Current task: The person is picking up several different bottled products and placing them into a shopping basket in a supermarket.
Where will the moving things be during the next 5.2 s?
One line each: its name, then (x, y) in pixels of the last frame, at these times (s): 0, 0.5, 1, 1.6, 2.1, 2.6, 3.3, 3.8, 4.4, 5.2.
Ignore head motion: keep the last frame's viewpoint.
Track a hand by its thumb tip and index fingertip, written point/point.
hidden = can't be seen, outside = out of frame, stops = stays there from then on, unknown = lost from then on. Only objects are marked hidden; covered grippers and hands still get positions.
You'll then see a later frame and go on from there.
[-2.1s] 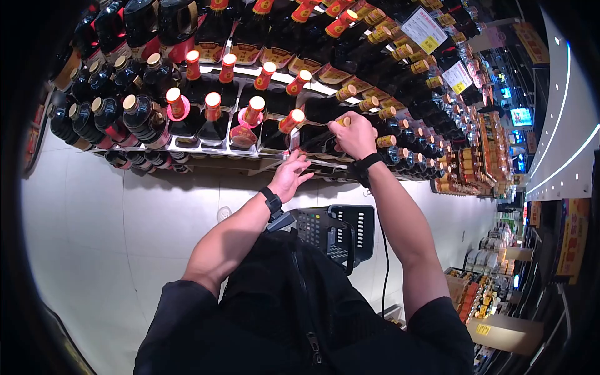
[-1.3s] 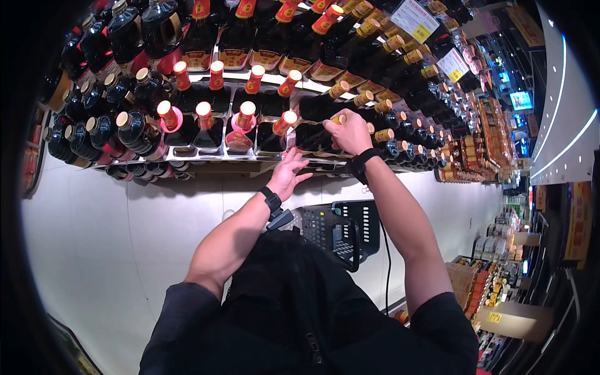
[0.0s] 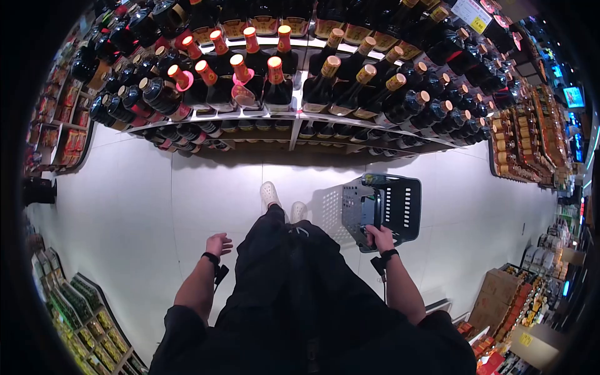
dark plastic shopping basket: (390, 212) (355, 235) (283, 240) (202, 235) (157, 220) (118, 219) (94, 191) (92, 166) (91, 135) (90, 117)
left hand: (224, 234)/(226, 231) (202, 273)/(205, 269) (161, 278)/(165, 274) (125, 261)/(128, 257) (95, 243)/(99, 241) (80, 232)/(83, 230) (71, 209)/(74, 208) (64, 151)/(67, 151) (73, 109)/(75, 110) (90, 71)/(93, 72)
right hand: (369, 222)/(369, 228) (343, 248)/(344, 253) (274, 244)/(275, 255) (194, 246)/(193, 254) (148, 234)/(148, 239) (115, 227)/(114, 232) (88, 199)/(87, 203) (79, 174)/(78, 176) (76, 141)/(76, 142) (79, 109)/(80, 113)

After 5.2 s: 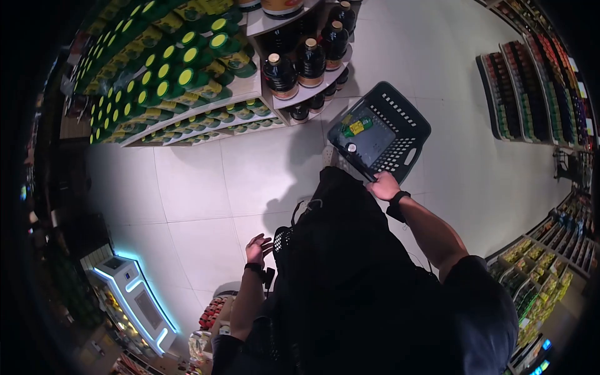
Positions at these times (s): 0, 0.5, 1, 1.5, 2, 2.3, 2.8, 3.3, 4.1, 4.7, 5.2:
dark plastic shopping basket: (379, 134) (390, 103) (389, 93) (399, 87) (386, 107) (382, 117) (381, 112) (381, 106) (381, 86) (312, 124) (312, 124)
green bottle with yellow label: (356, 128) (356, 128) (356, 128) (356, 128) (356, 128) (371, 111) hidden hidden (384, 93) (296, 98) (254, 92)
left hand: (261, 236)/(263, 230) (253, 208)/(255, 206) (275, 118)/(279, 114) (364, 109)/(372, 91) (373, 110)/(363, 96) (371, 112)/(358, 99) (374, 107)/(362, 92) (372, 106)/(363, 92) (348, 106)/(340, 87) (282, 99)/(283, 72) (252, 116)/(256, 103)
right hand: (370, 183)/(374, 182) (368, 143)/(371, 147) (361, 129)/(366, 133) (372, 105)/(373, 108) (358, 114)/(355, 115) (358, 110)/(358, 114) (355, 108)/(355, 112) (358, 103)/(359, 106) (385, 91)/(380, 96) (295, 86)/(295, 98) (264, 48)/(265, 69)

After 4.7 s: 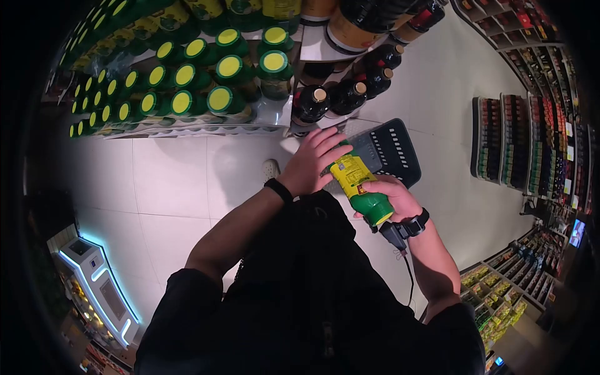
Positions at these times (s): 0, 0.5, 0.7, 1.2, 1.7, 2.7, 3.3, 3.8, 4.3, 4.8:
green bottle with yellow label: (358, 186) (321, 160) (314, 163) (320, 153) (317, 157) (317, 161) (304, 132) (283, 113) (277, 114) (273, 106)
left hand: (334, 170)/(349, 144) (301, 189)/(305, 169) (294, 192)/(303, 176) (260, 163)/(286, 172) (256, 161)/(287, 181) (271, 199)/(266, 152) (251, 146)/(272, 140) (259, 149)/(264, 134) (252, 147)/(258, 131) (252, 140)/(260, 124)
right hand: (367, 181)/(356, 183) (351, 122)/(334, 139) (343, 113)/(326, 130) (334, 118)/(336, 126) (334, 129)/(334, 130) (348, 166)/(336, 136) (284, 136)/(298, 119) (249, 114)/(283, 95) (238, 118)/(268, 100) (234, 116)/(268, 93)

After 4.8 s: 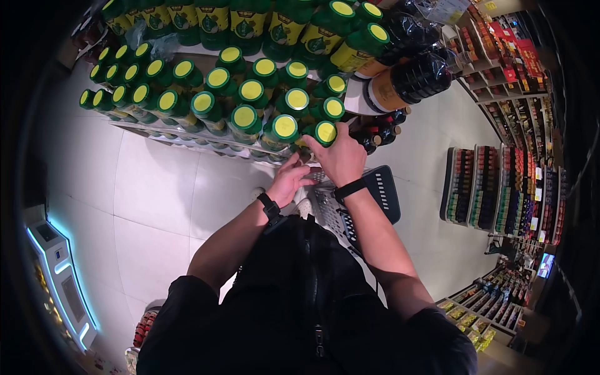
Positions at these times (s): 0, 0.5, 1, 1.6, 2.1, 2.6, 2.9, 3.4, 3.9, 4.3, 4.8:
dark plastic shopping basket: (367, 204) (367, 204) (367, 204) (385, 194) (380, 207) (361, 227) (337, 234) (296, 247) (261, 245) (240, 235) (163, 236)
left hand: (306, 163)/(312, 150) (313, 159)/(318, 143) (307, 170)/(309, 157) (241, 202)/(240, 201) (239, 272)/(239, 266) (220, 307)/(220, 301) (195, 314)/(196, 309) (143, 304)/(144, 298) (126, 295)/(129, 292) (83, 246)/(85, 243) (65, 238)/(67, 235)
right hand: (308, 138)/(338, 127) (315, 130)/(344, 121) (366, 173)/(379, 171) (371, 229)/(372, 232) (365, 240)/(366, 239) (347, 257)/(349, 256) (325, 265)/(329, 267) (280, 272)/(285, 273) (240, 273)/(242, 276) (210, 263)/(214, 262) (137, 248)/(140, 247)

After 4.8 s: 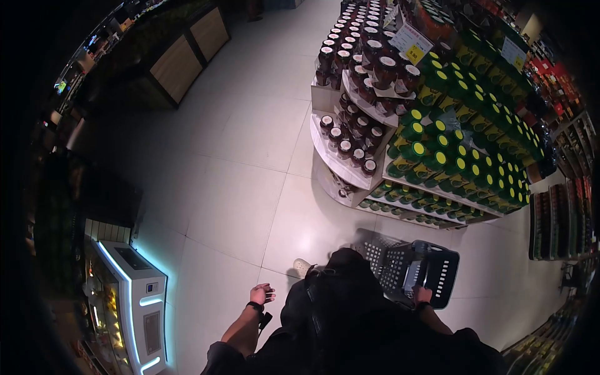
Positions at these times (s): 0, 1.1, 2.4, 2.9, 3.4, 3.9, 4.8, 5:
dark plastic shopping basket: (429, 274) (358, 227) (313, 165) (308, 156) (312, 136) (311, 132) (314, 150) (315, 153)
left hand: (269, 285)/(270, 281) (218, 173)/(220, 174) (246, 68)/(249, 71) (287, 50)/(291, 52) (302, 51)/(306, 55) (305, 71)/(315, 76) (313, 85)/(319, 89) (313, 88)/(324, 92)
right hand: (414, 286)/(414, 286) (323, 224)/(323, 229) (270, 127)/(271, 132) (280, 109)/(278, 113) (295, 83)/(293, 88) (301, 75)/(298, 80) (317, 139)/(319, 142) (319, 146)/(324, 151)

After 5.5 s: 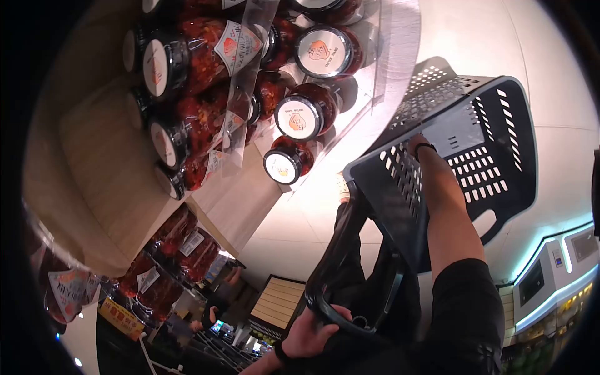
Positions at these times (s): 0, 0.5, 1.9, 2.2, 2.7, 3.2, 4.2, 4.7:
dark plastic shopping basket: (448, 169) (451, 174) (451, 182) stops
red chili sauce jar with white lid: hidden hidden (319, 362) (282, 370) (251, 373) outside (235, 343) (241, 259)
left hand: (338, 324)/(331, 291) (343, 322)/(343, 302) (270, 354)/(262, 338) (247, 366)/(265, 366) (227, 367)/(246, 371) outside/(229, 369) (255, 336)/(244, 322) (274, 307)/(274, 300)
right hand: (411, 140)/(412, 124) (408, 129)/(412, 122) outside outside outside outside (231, 356)/(219, 346) (238, 272)/(224, 259)

